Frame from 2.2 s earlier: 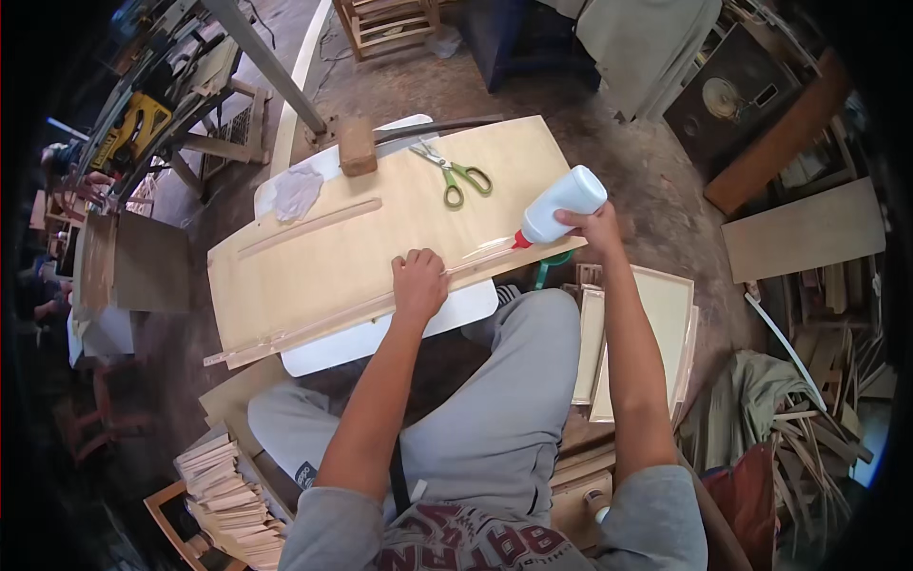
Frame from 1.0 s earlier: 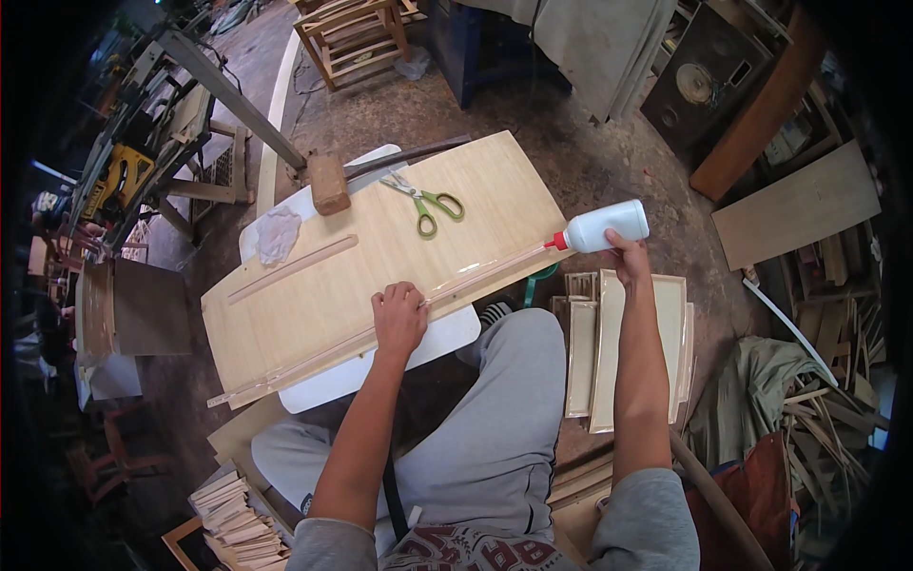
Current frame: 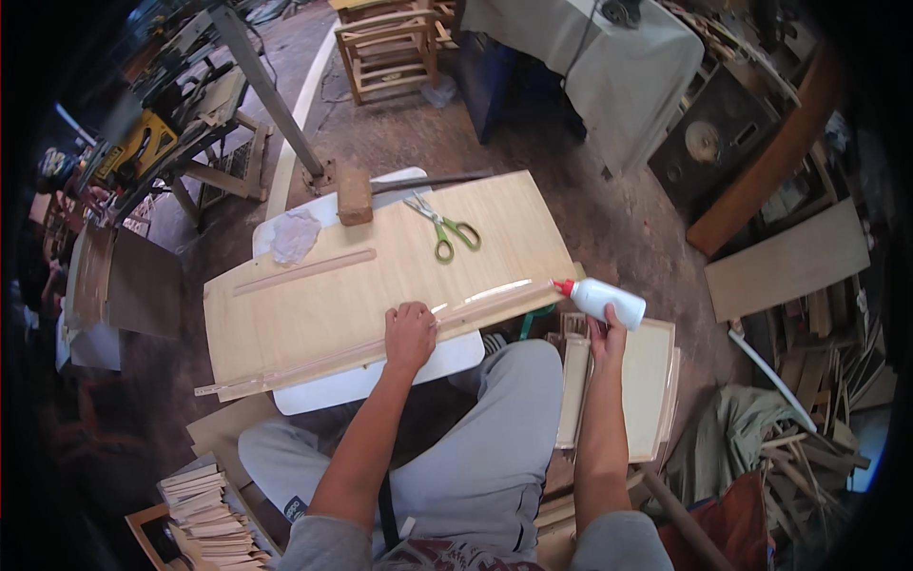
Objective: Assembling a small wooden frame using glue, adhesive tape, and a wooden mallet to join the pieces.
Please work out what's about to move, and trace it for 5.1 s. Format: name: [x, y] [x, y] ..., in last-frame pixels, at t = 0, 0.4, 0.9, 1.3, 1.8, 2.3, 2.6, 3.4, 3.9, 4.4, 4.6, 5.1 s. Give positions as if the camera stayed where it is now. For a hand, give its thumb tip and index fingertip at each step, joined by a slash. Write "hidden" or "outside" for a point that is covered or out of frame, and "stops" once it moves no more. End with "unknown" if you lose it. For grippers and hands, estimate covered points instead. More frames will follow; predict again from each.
white glue bottle with red cap: [605, 301] [544, 249] [392, 235] stops
long taped wooden frame strip: [374, 345] [350, 352] [347, 356] [345, 360] [343, 362] [326, 362] [319, 360] [293, 368] [276, 376] [277, 368] [288, 366] [318, 359]
thin rectangular plywood panel: [225, 431] [225, 431] [225, 431] [225, 431] [225, 431] [225, 431] [225, 431] [225, 431] [218, 436] [234, 431] [217, 422] [62, 299]
left hand: [433, 327]/[431, 320] [441, 327]/[434, 325] [436, 326]/[433, 323] [442, 327]/[436, 323] [429, 332]/[420, 324] [219, 394]/[223, 398] [225, 382]/[229, 382] [233, 377]/[231, 376] [241, 384]/[244, 383] [247, 388]/[249, 385] [235, 386]/[236, 383] [238, 371]/[237, 371]
right hand: [607, 304]/[613, 299] [563, 246]/[543, 243] [396, 221]/[408, 225] [430, 254]/[438, 248] [451, 325]/[445, 315] [456, 315]/[456, 311] [464, 314]/[462, 306] [295, 334]/[286, 328] [205, 436]/[196, 435] [206, 418]/[205, 421] [185, 401]/[185, 403] [52, 278]/[53, 266]

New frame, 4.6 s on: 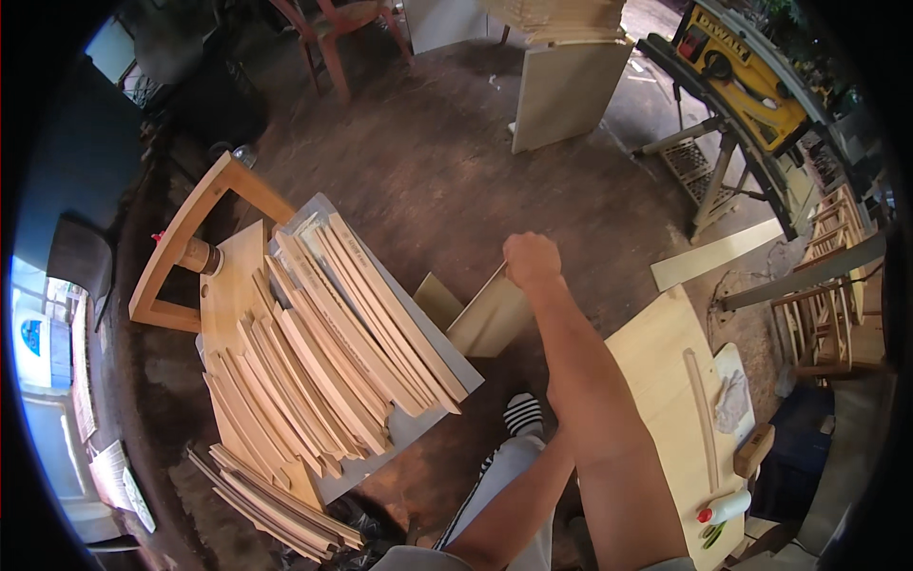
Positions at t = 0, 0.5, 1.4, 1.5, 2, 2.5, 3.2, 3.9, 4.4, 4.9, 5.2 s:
long taped wooden frame strip: [625, 453] [636, 485] [635, 472] [640, 477] [639, 478] [632, 451] [634, 471] stops
thin rectangular plywood panel: [492, 314] [795, 102] hidden hidden hidden [817, 447] [751, 455] [734, 438] [731, 439] [716, 423] [705, 402]
left hand: [576, 367]/[571, 357] [586, 355]/[581, 347] [562, 331]/[560, 321] [572, 333]/[568, 322] [594, 341]/[592, 330] [583, 341]/[576, 330] [581, 351]/[579, 332] [578, 349]/[577, 333] [582, 354]/[581, 336] stops

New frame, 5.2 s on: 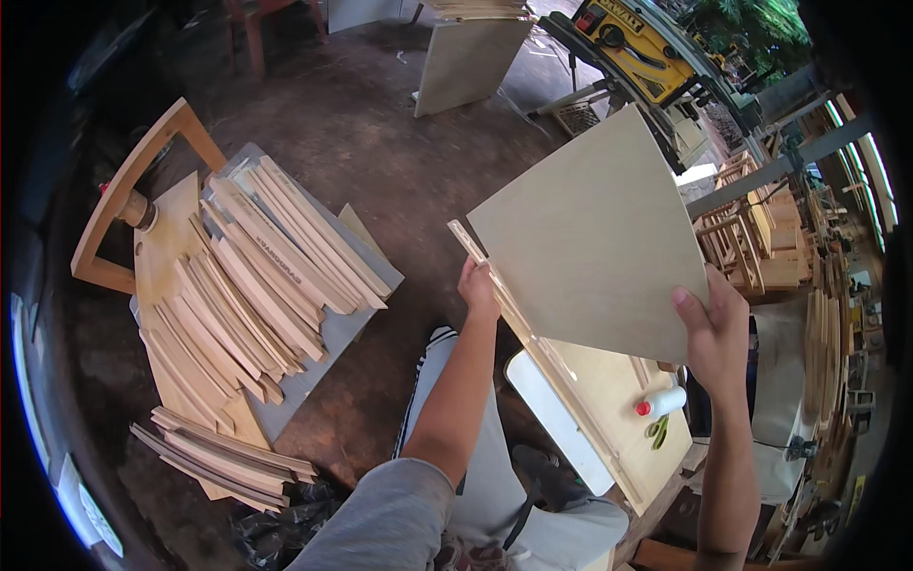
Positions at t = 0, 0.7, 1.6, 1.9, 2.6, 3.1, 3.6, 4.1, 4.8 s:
thin rectangular plywood panel: [596, 246] [616, 274] [607, 263] [594, 245] [563, 226] [552, 217] [560, 218] [572, 221] [548, 214]
right hand: [682, 294]/[680, 276] [698, 337]/[695, 324] [690, 329]/[693, 314] [680, 300]/[682, 287] [652, 248]/[652, 232] [638, 240]/[643, 220] [636, 241]/[645, 221] [639, 235]/[650, 218] [617, 235]/[630, 225]

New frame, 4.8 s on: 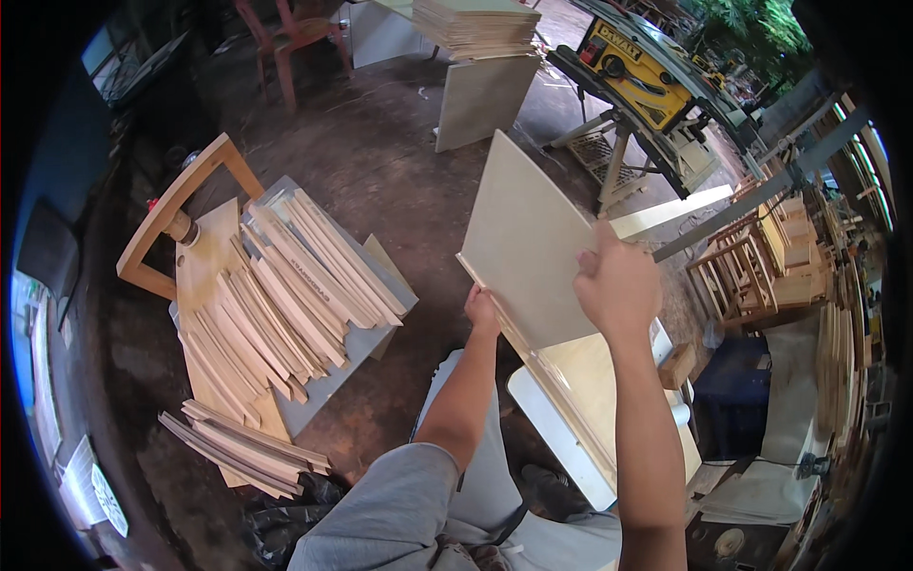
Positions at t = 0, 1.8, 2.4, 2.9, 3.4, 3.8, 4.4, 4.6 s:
long taped wooden frame strip: [551, 374] [585, 430] [597, 443] [604, 434] [600, 433] [607, 443] [600, 442] [600, 433]
thin rectangular plywood panel: [528, 243] [614, 399] [634, 428] [628, 416] [629, 419] [616, 416] [610, 412] [624, 416]
left hand: [489, 289]/[491, 277] [566, 340]/[562, 321] [623, 351]/[594, 315] [619, 342]/[593, 315] [619, 341]/[596, 317] [621, 341]/[595, 316] [621, 349]/[597, 324] [620, 344]/[595, 315]
right hand: [588, 258]/[599, 248] [628, 457]/[634, 456] [685, 468]/[700, 457] [650, 438]/[659, 439] [651, 437]/[662, 435] [683, 451]/[719, 421] [651, 441]/[688, 412] [641, 424]/[657, 411]

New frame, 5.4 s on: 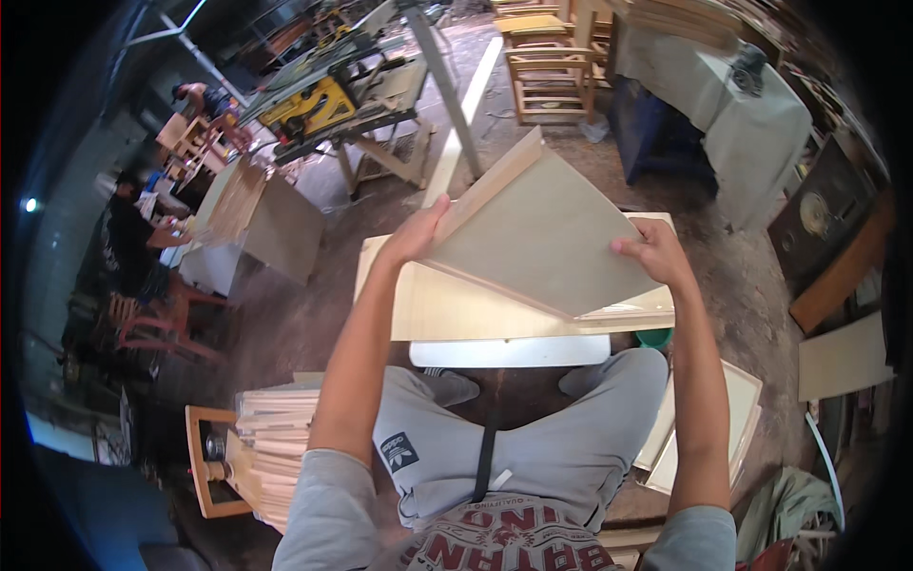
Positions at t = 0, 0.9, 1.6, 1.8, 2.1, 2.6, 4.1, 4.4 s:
long taped wooden frame strip: [492, 287] [606, 275] [610, 284] [608, 287] [610, 290] [604, 291] [658, 259] [649, 260]
thin rectangular plywood panel: [539, 233] [661, 268] [682, 267] [684, 264] [680, 269] [676, 267] [706, 249] [698, 248]
left hand: [446, 197]/[460, 213] [687, 185]/[656, 186] [693, 204]/[666, 200] [698, 201]/[663, 199] [696, 205]/[664, 203] [687, 202]/[664, 200] [664, 224]/[666, 192] [647, 224]/[648, 189]
right hand: [615, 250]/[613, 240] [685, 288]/[690, 276] [808, 222]/[811, 212] unknown

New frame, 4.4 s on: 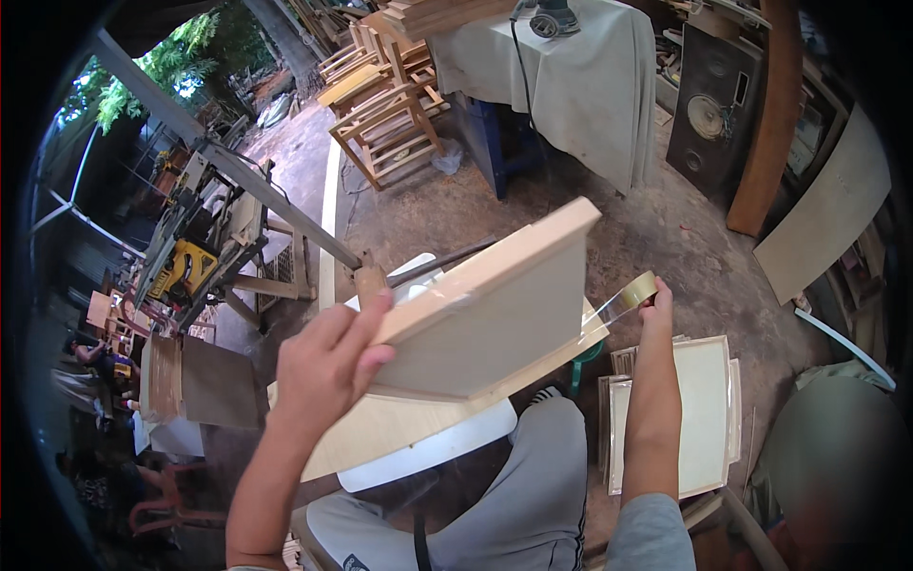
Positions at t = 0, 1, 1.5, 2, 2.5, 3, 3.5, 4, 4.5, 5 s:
long taped wooden frame strip: [414, 395] [229, 487] [233, 487] [228, 479] [230, 481] [232, 482] [243, 473] [255, 456] [258, 457] [247, 457]
thin rectangular plywood panel: [496, 328] [249, 443] [250, 446] [252, 444] [250, 444] [256, 454] [270, 443] [304, 437] [311, 440] [301, 438]
roll of clear adhesive tape: [638, 291] [454, 364] [451, 367] [437, 370] [435, 373] [436, 381] [459, 367] [581, 301] [620, 302] [616, 304]
left hand: [394, 351]/[383, 298] [189, 466]/[180, 438] [193, 468]/[183, 440] [198, 464]/[186, 435] [191, 464]/[180, 437] [207, 455]/[198, 429] [194, 449]/[202, 430] [205, 446]/[209, 426] [206, 455]/[206, 432] [203, 454]/[207, 429]
right hand: [660, 274]/[655, 277] [492, 331]/[486, 335] [490, 332]/[485, 336] [475, 337]/[473, 343] [475, 339]/[473, 344] [470, 350]/[474, 349] [493, 338]/[486, 329] [605, 278]/[597, 270] [645, 279]/[631, 279] [638, 291]/[633, 306]

